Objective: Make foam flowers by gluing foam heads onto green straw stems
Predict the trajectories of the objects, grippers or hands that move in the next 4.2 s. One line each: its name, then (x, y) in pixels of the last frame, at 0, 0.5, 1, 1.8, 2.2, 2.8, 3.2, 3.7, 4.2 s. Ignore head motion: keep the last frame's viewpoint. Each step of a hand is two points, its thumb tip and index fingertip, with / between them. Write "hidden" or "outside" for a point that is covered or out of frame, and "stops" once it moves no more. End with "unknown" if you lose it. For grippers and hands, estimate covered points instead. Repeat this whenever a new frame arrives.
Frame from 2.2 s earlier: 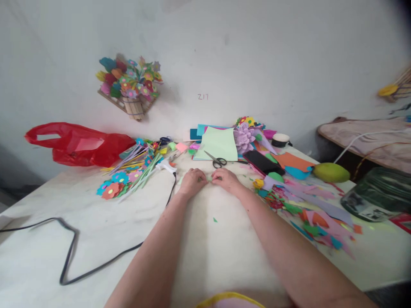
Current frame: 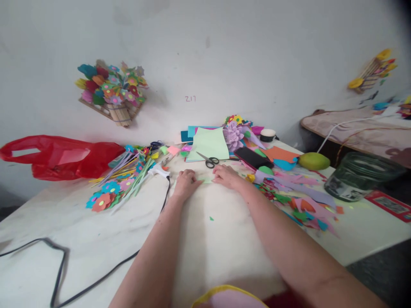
light green paper strip: (206, 181) (207, 179) (204, 177) (205, 179) (206, 178) (208, 179) (209, 179) (197, 178) (203, 178)
left hand: (200, 181)/(196, 183) (199, 181)/(195, 183) (203, 179)/(199, 171) (202, 179)/(198, 170) (202, 180)/(198, 171) (203, 180)/(198, 172) (202, 179)/(204, 170) (220, 188)/(218, 177) (221, 190)/(216, 181)
right hand: (214, 180)/(216, 181) (216, 181)/(217, 182) (205, 180)/(207, 182) (209, 180)/(211, 180) (209, 180)/(212, 182) (217, 180)/(220, 182) stops

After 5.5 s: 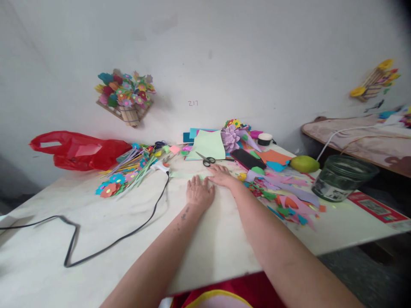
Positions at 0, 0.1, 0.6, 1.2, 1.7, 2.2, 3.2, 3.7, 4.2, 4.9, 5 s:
light green paper strip: (202, 175) (202, 175) (202, 175) (202, 175) (200, 177) (198, 177) stops
left hand: (213, 187)/(207, 178) (213, 187)/(207, 178) (214, 187)/(203, 178) (212, 186)/(200, 177) (186, 182)/(189, 176) (189, 179)/(189, 180) (192, 181)/(191, 181) (193, 181)/(191, 181) (193, 179)/(190, 182) stops
right hand: (208, 177)/(207, 170) (209, 177)/(206, 169) (212, 177)/(207, 169) (208, 174)/(206, 174) (211, 178)/(211, 179) (205, 178)/(205, 178) (204, 180)/(204, 180) (202, 180)/(204, 181) (200, 182)/(201, 181) stops

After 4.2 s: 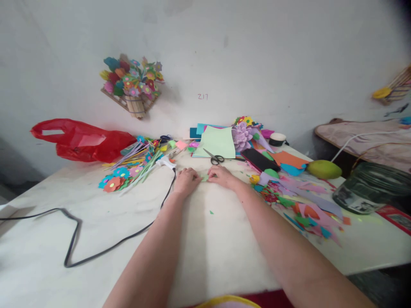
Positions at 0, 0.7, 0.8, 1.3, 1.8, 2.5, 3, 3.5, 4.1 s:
light green paper strip: (204, 179) (204, 178) (204, 178) (202, 178) (203, 178) (204, 178) (202, 178) (191, 177) (187, 180)
left hand: (201, 178)/(198, 180) (200, 178)/(196, 179) (200, 178)/(195, 180) (199, 178)/(194, 180) (199, 178)/(194, 180) (194, 179)/(191, 181) (188, 183)/(188, 181) (187, 181)/(187, 182) (182, 180)/(181, 183)
right hand: (208, 181)/(210, 180) (208, 180)/(211, 180) (207, 180)/(211, 179) (203, 180)/(210, 180) (208, 180)/(213, 180) (214, 179)/(219, 178) (211, 179)/(215, 178) (192, 181)/(193, 180) (191, 180)/(195, 181)

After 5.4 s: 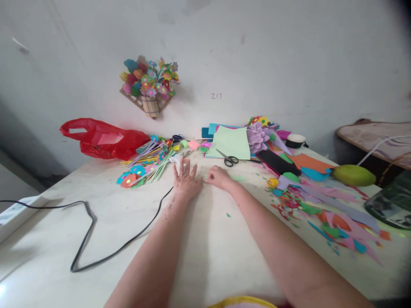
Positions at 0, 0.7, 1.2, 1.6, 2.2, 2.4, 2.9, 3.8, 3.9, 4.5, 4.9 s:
light green paper strip: (204, 180) (204, 179) (210, 179) stops
left hand: (202, 176)/(196, 165) (197, 178)/(193, 169) (203, 177)/(199, 165) (208, 178)/(202, 167) (195, 175)/(198, 163) (203, 174)/(208, 168) (203, 179)/(206, 174) (207, 180)/(208, 179) stops
right hand: (205, 180)/(210, 181) (207, 180)/(211, 179) (215, 180)/(220, 176) (214, 180)/(218, 176) (215, 180)/(218, 176) (215, 180)/(217, 176) (217, 178)/(216, 178) (218, 177)/(217, 179) (218, 176)/(216, 179) (214, 177)/(213, 179) (213, 178)/(214, 179)

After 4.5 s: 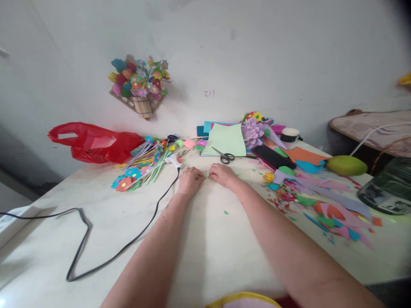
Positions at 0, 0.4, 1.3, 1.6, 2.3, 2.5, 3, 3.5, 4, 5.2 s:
left hand: (203, 177)/(203, 178) (203, 177)/(202, 178) (199, 176)/(200, 178) (199, 176)/(199, 177) (197, 175)/(194, 177) (194, 175)/(190, 176) (193, 175)/(188, 177) (198, 176)/(193, 165) (197, 176)/(191, 165) (218, 177)/(209, 179)
right hand: (210, 175)/(210, 177) (209, 176)/(210, 177) (208, 175)/(211, 177) (207, 175)/(211, 177) (204, 176)/(212, 177) (203, 176)/(211, 177) (203, 177)/(211, 176) (202, 176)/(211, 175) (202, 176)/(212, 176) (212, 176)/(214, 177)

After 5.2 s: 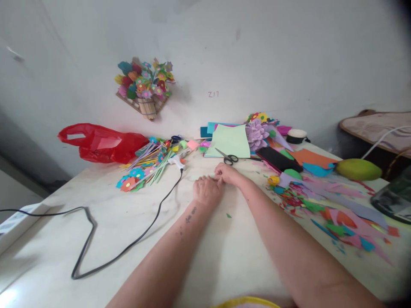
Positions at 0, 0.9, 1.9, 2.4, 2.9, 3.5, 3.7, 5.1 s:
left hand: (221, 179)/(212, 181) (213, 182)/(209, 179) (217, 183)/(210, 177) (218, 183)/(208, 173) (218, 183)/(211, 175) (218, 183)/(212, 174) (219, 183)/(216, 174) (221, 183)/(220, 176)

